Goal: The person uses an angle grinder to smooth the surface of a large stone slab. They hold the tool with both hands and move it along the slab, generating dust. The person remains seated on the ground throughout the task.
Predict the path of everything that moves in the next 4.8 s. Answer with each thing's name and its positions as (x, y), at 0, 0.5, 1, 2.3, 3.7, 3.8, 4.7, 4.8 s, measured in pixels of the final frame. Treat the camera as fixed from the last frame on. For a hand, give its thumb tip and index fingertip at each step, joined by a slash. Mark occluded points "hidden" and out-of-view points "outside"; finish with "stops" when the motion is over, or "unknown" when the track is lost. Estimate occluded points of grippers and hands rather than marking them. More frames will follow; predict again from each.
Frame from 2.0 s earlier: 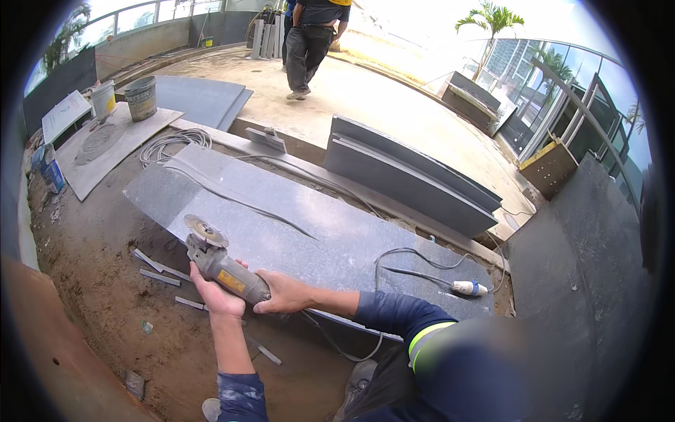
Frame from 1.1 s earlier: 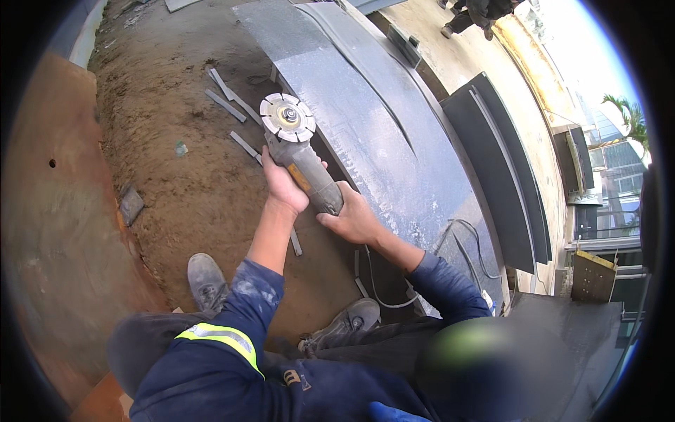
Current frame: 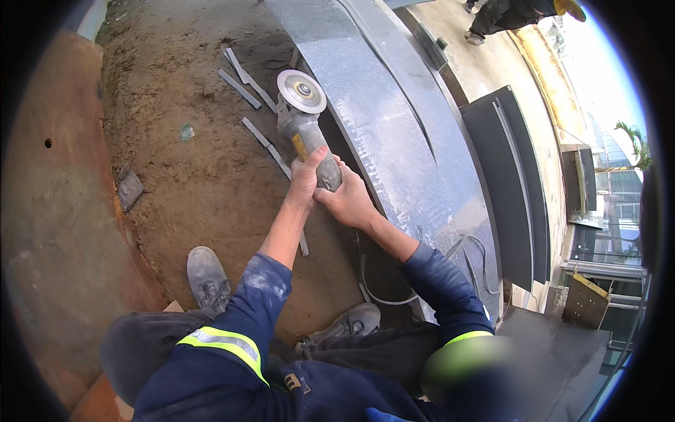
grey corded angle grinder: (308, 137) (299, 120) (299, 119) (293, 93) (296, 93) (295, 93) (298, 105) (296, 102)
left hand: (322, 146)/(329, 153) (312, 130)/(318, 136) (313, 126)/(318, 132) (305, 93)/(309, 105) (308, 94)/(312, 107) (308, 93)/(312, 107) (312, 108)/(315, 121) (310, 104)/(314, 117)
right hand: (318, 192)/(333, 159) (306, 173)/(317, 153) (307, 169)/(316, 153) (296, 134)/(302, 128) (300, 136)/(305, 132) (300, 137)/(306, 133) (305, 152)/(310, 146) (303, 146)/(308, 142)

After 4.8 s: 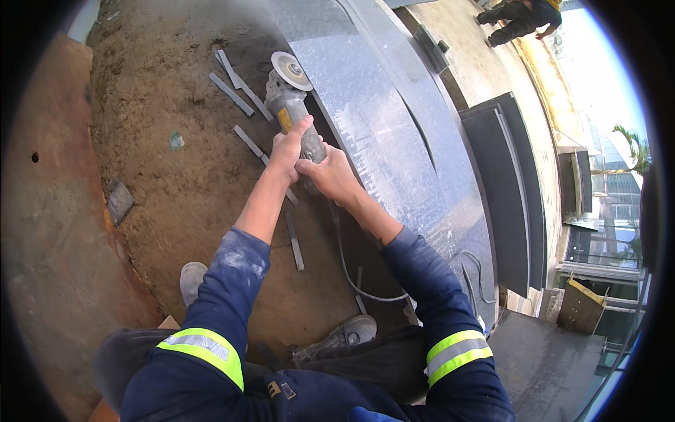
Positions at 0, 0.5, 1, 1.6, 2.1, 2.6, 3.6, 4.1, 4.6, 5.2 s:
grey corded angle grinder: (293, 115) (297, 128) (297, 130) (292, 114) (292, 123) (299, 135) (302, 149) (300, 134) (294, 114) (301, 144)
left hand: (308, 117)/(312, 131) (311, 132)/(314, 144) (310, 136)/(314, 149) (305, 117)/(309, 129) (305, 129)/(308, 140) (310, 140)/(316, 153) (313, 154)/(317, 164) (313, 137)/(316, 149) (306, 115)/(312, 131) (316, 150)/(319, 162)
right hand: (300, 165)/(305, 159) (302, 182)/(310, 170) (305, 185)/(312, 177) (296, 165)/(304, 156) (295, 178)/(304, 166) (303, 191)/(311, 179) (307, 205)/(315, 193) (305, 187)/(312, 177) (296, 165)/(303, 160) (308, 202)/(315, 193)

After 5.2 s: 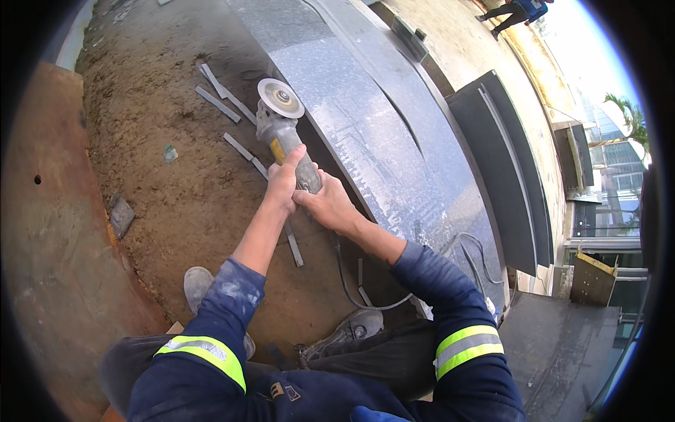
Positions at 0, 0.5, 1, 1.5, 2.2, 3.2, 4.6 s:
grey corded angle grinder: (286, 142) (280, 123) (284, 142) (284, 135) (289, 152) (283, 127) (295, 159)
left hand: (301, 146)/(305, 158) (293, 125)/(297, 137) (296, 145)/(301, 156) (298, 139)/(301, 150) (302, 155)/(306, 165) (296, 131)/(300, 142) (309, 162)/(312, 171)
right hand: (297, 196)/(304, 187) (287, 172)/(295, 167) (292, 196)/(304, 185) (293, 186)/(301, 179) (299, 205)/(308, 193) (290, 178)/(298, 172) (306, 210)/(312, 201)

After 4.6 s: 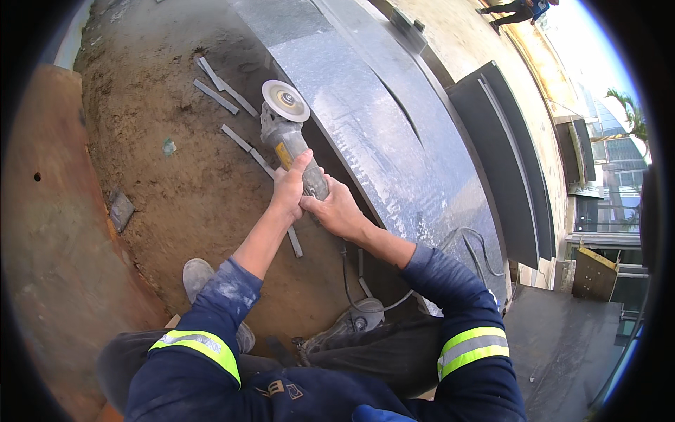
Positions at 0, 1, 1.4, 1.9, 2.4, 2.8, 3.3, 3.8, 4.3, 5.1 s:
grey corded angle grinder: (292, 148) (285, 131) (291, 148) (286, 123) (296, 155) (291, 146) (288, 130) (297, 157) (290, 133) (301, 155)
left hand: (306, 150)/(309, 160) (298, 132)/(302, 145) (308, 153)/(310, 162) (299, 125)/(303, 138) (312, 160)/(313, 168) (307, 149)/(309, 158) (301, 134)/(304, 145) (312, 160)/(313, 169) (304, 135)/(306, 146) (316, 161)/(316, 169)
right hand: (303, 198)/(310, 190) (292, 181)/(300, 175) (303, 201)/(310, 191) (294, 172)/(297, 164) (308, 209)/(313, 200) (302, 196)/(306, 187) (296, 181)/(299, 173) (308, 209)/(312, 198) (299, 181)/(303, 174) (313, 207)/(316, 201)

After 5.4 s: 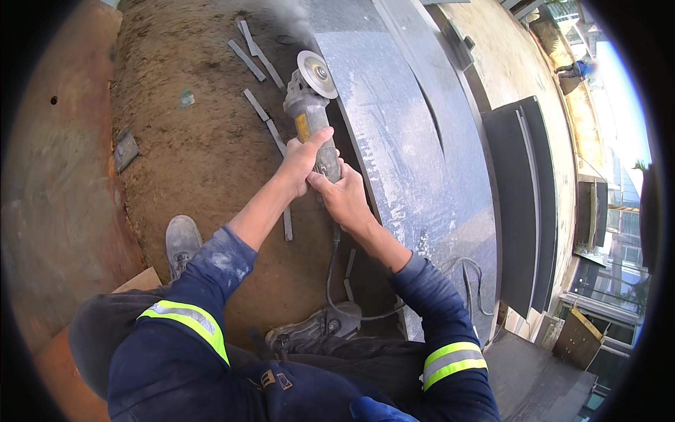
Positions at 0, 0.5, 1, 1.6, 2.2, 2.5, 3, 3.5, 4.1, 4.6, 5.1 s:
grey corded angle grinder: (313, 122) (315, 124) (318, 146) (316, 124) (320, 155) (319, 147) (317, 124) (320, 156) (319, 137) (320, 147) (321, 154)
left hand: (329, 130)/(328, 141) (329, 131)/(327, 142) (334, 155)/(332, 161) (332, 131)/(333, 145) (336, 165)/(336, 172) (337, 156)/(336, 165) (333, 133)/(331, 145) (339, 164)/(336, 173) (335, 146)/(333, 155) (336, 155)/(336, 164) (337, 163)/(336, 170)
right hand: (311, 175)/(315, 169) (311, 178)/(316, 172) (318, 202)/(322, 195) (313, 176)/(317, 170) (318, 212)/(323, 207) (319, 202)/(324, 196) (314, 175)/(317, 171) (321, 212)/(325, 206) (318, 191)/(321, 185) (317, 202)/(323, 196) (320, 209)/(326, 201)

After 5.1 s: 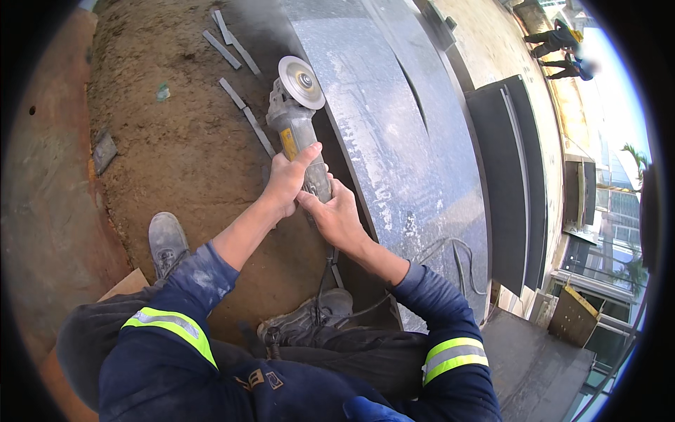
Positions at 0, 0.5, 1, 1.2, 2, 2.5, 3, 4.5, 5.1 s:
grey corded angle grinder: (298, 137) (297, 115) (301, 152) (301, 153) (299, 130) (300, 144) (300, 147) (301, 143) (302, 159)
left hand: (316, 145)/(316, 153) (313, 121)/(311, 135) (319, 160)/(319, 169) (320, 163)/(319, 174) (316, 137)/(315, 148) (317, 151)/(316, 163) (317, 155)/(316, 167) (317, 150)/(317, 162) (319, 166)/(317, 176)
right hand: (300, 194)/(307, 186) (293, 170)/(298, 165) (302, 210)/(311, 202) (303, 213)/(313, 204) (298, 185)/(307, 180) (300, 201)/(311, 192) (302, 204)/(315, 196) (300, 198)/(312, 191) (303, 216)/(316, 205)

